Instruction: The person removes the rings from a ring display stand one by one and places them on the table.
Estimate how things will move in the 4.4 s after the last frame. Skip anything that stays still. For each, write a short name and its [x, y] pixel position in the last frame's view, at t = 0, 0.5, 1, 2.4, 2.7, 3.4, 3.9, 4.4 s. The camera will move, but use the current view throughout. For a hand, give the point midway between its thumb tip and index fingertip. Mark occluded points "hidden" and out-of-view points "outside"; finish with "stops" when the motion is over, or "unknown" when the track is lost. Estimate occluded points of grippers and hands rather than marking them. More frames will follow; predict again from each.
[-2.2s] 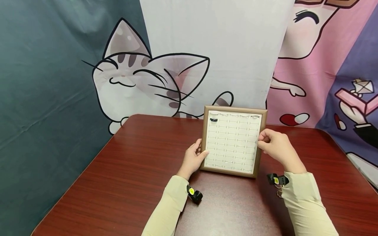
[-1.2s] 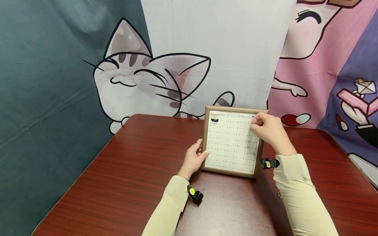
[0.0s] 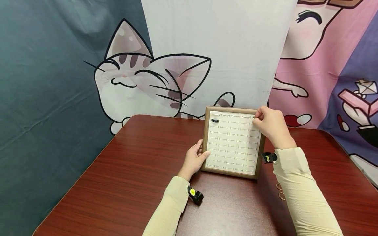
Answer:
silver ring: [255, 118] [255, 118] [254, 118] [258, 117] [259, 117] [264, 134] [271, 150] [280, 165]
right hand: [259, 119] [260, 119] [259, 120] [264, 121] [265, 122] [270, 138] [277, 154] [286, 170]

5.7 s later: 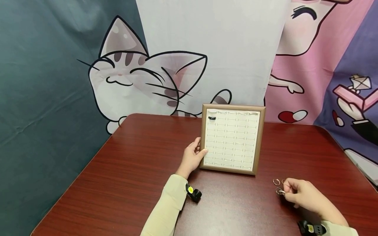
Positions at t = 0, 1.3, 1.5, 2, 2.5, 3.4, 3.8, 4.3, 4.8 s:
silver ring: [282, 192] [279, 199] [279, 199] [279, 199] [279, 199] [279, 199] hidden hidden hidden
right hand: [287, 197] [286, 205] [286, 206] [284, 203] [275, 186] [257, 165] [248, 160] [242, 151] [234, 142]

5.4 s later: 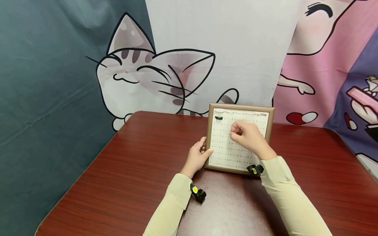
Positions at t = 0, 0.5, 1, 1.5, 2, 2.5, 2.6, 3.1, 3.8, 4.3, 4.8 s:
right hand: [234, 134] [229, 129] [224, 124] [221, 120] stops

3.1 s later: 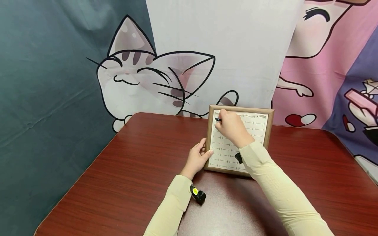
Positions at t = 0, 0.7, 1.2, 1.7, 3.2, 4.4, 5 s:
black ring: [219, 119] [219, 120] [219, 120] [219, 120] [234, 125] [255, 142] [272, 153]
right hand: [220, 122] [221, 122] [221, 122] [222, 123] [238, 131] [261, 147] [277, 159]

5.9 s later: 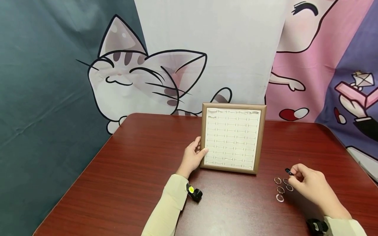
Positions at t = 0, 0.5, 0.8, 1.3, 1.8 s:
black ring: [289, 172] [290, 187] [291, 193] hidden hidden
right hand: [294, 178] [295, 193] [297, 199] unknown

